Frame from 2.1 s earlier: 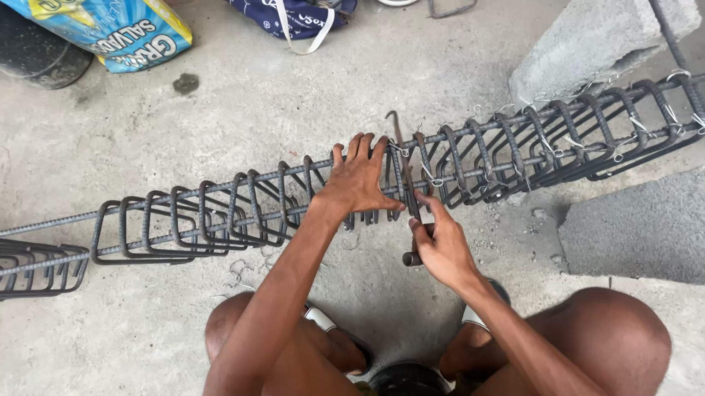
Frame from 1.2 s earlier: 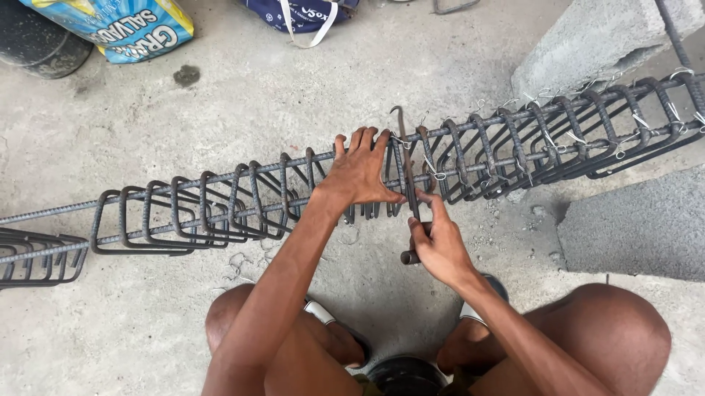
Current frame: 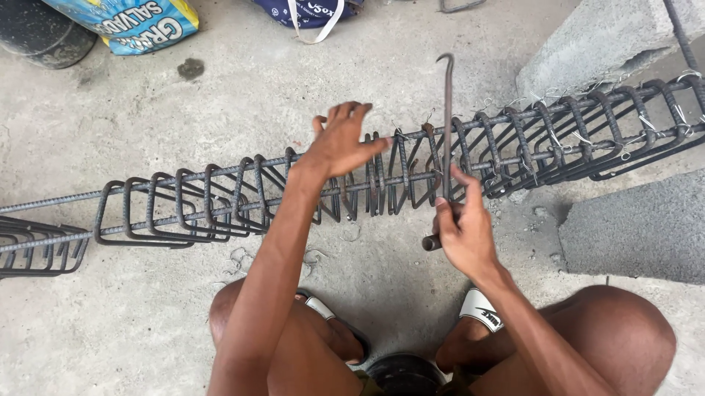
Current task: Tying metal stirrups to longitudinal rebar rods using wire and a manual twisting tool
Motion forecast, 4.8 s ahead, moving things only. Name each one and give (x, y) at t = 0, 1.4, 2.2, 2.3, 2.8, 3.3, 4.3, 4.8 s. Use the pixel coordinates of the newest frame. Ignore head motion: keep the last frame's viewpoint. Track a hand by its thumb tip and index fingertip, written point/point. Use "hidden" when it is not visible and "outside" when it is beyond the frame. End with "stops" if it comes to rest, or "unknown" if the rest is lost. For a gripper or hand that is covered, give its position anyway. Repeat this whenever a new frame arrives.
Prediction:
metal hook twisting tool: (447, 154) (457, 160) (477, 203) (474, 203) (467, 211) (480, 202) (493, 191) (486, 189)
left hand: (392, 144)/(371, 106) (400, 154)/(380, 139) (401, 136)/(398, 130) (401, 136)/(403, 131) (407, 130)/(404, 129) (414, 132)/(407, 135) stops
right hand: (442, 201)/(452, 169) (458, 211)/(467, 173) (498, 239)/(483, 205) (497, 241)/(480, 207) (486, 254)/(477, 218) (528, 248)/(530, 231) (549, 239)/(547, 207) (559, 226)/(536, 193)

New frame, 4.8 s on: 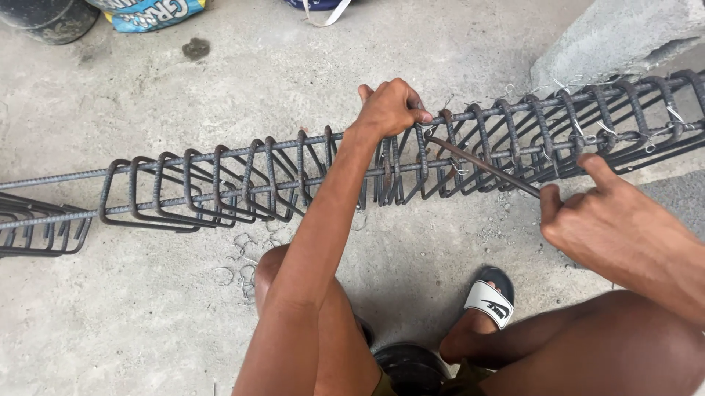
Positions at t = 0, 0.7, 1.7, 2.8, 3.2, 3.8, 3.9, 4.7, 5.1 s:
metal hook twisting tool: (507, 178) (509, 180) (487, 187) (460, 172) (463, 185) (445, 185) (436, 179) (428, 178) (435, 173)
thin tie wire piece: (425, 125) (422, 123) (425, 117) (417, 111) (422, 111) (417, 120) stops
left hand: (431, 120)/(423, 120) (434, 107)/(421, 114) (427, 99)/(405, 119) (416, 106)/(414, 114) (424, 119)/(417, 118) (415, 188)/(392, 118) (420, 190)/(393, 119) (424, 191)/(400, 119) (423, 190)/(399, 119)
right hand: (581, 217)/(559, 184) (569, 212)/(563, 196) (514, 233)/(494, 227) (469, 225)/(460, 216) (463, 241)/(461, 233) (435, 242)/(441, 231) (429, 240)/(434, 228) (421, 229)/(423, 221) (425, 224)/(426, 219)

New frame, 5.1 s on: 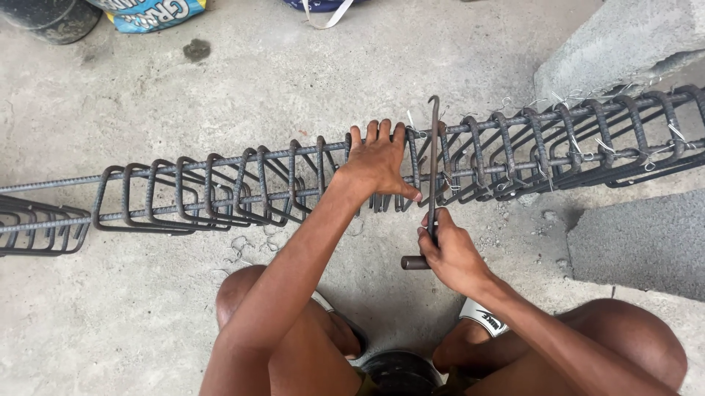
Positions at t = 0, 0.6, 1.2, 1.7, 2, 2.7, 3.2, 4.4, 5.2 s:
metal hook twisting tool: (433, 183) (433, 181) (434, 178) (435, 178) (438, 190) (436, 199) (437, 202) (444, 206) (443, 207)
left hand: (420, 200)/(398, 126) (418, 198)/(397, 127) (403, 193)/(392, 124) (392, 139)/(380, 115) (390, 126)/(390, 109) (389, 129)/(401, 117) (385, 130)/(400, 112) (404, 161)/(404, 117) (412, 179)/(404, 120)
right hand: (421, 235)/(423, 230) (421, 232)/(421, 226) (426, 229)/(426, 222) (430, 233)/(429, 225) (436, 248)/(438, 238) (440, 261)/(441, 248) (440, 263)/(443, 251) (445, 266)/(445, 254) (444, 267)/(445, 255)

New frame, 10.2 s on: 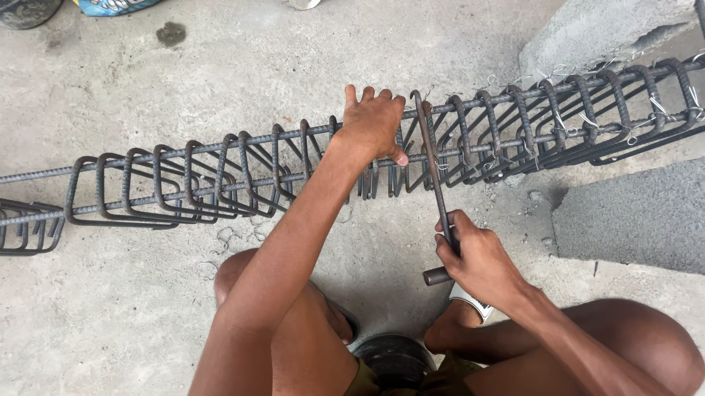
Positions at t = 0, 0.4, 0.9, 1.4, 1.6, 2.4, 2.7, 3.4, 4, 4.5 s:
metal hook twisting tool: (436, 185) (433, 187) (438, 182) (439, 183) (439, 183) (434, 183) (416, 179) (413, 167) (421, 160) (440, 150)
left hand: (401, 165)/(394, 108) (400, 167)/(395, 109) (404, 164)/(394, 100) (405, 167)/(397, 106) (405, 166)/(396, 107) (401, 170)/(398, 101) (396, 161)/(394, 97) (396, 164)/(392, 101) (396, 165)/(390, 107) (358, 194)/(365, 192)
right hand: (439, 244)/(438, 233) (437, 246)/(435, 235) (439, 240)/(440, 231) (440, 240)/(440, 230) (442, 241)/(440, 230) (439, 240)/(437, 229) (415, 234)/(414, 226) (404, 221)/(405, 215) (411, 211)/(411, 205) (425, 205)/(426, 198)

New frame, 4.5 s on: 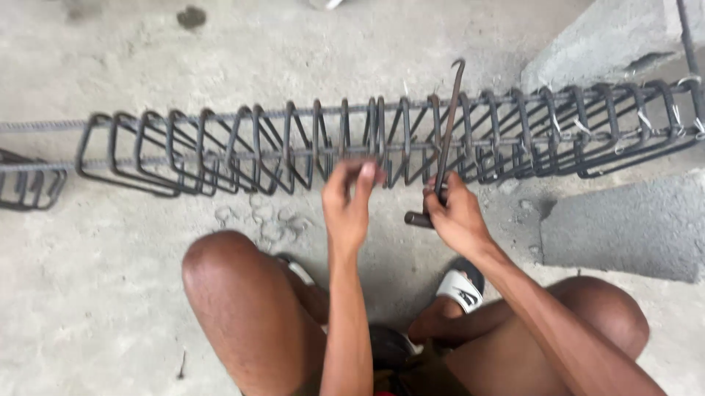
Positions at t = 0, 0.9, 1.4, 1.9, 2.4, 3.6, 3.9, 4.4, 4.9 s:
metal hook twisting tool: (446, 143) (449, 165) (446, 158) (437, 154) (440, 152) (445, 146) (422, 151) (412, 147) (405, 149)
thin tie wire piece: hidden (346, 208) (346, 208) (346, 208) (351, 212) hidden hidden (333, 74) (344, 85)
left hand: (371, 167)/(377, 168) (355, 240)/(356, 241) (333, 216)/(331, 204) (334, 215)/(335, 209) (344, 216)/(343, 218) (365, 261)/(363, 265) (345, 127)/(331, 132) (331, 84)/(328, 96) (341, 93)/(337, 107)
right hand: (428, 193)/(428, 188) (435, 219)/(436, 212) (438, 209)/(437, 203) (431, 204)/(431, 198) (435, 203)/(435, 196) (427, 196)/(428, 191) (408, 201)/(411, 195) (406, 199)/(408, 192) (399, 194)/(398, 190)

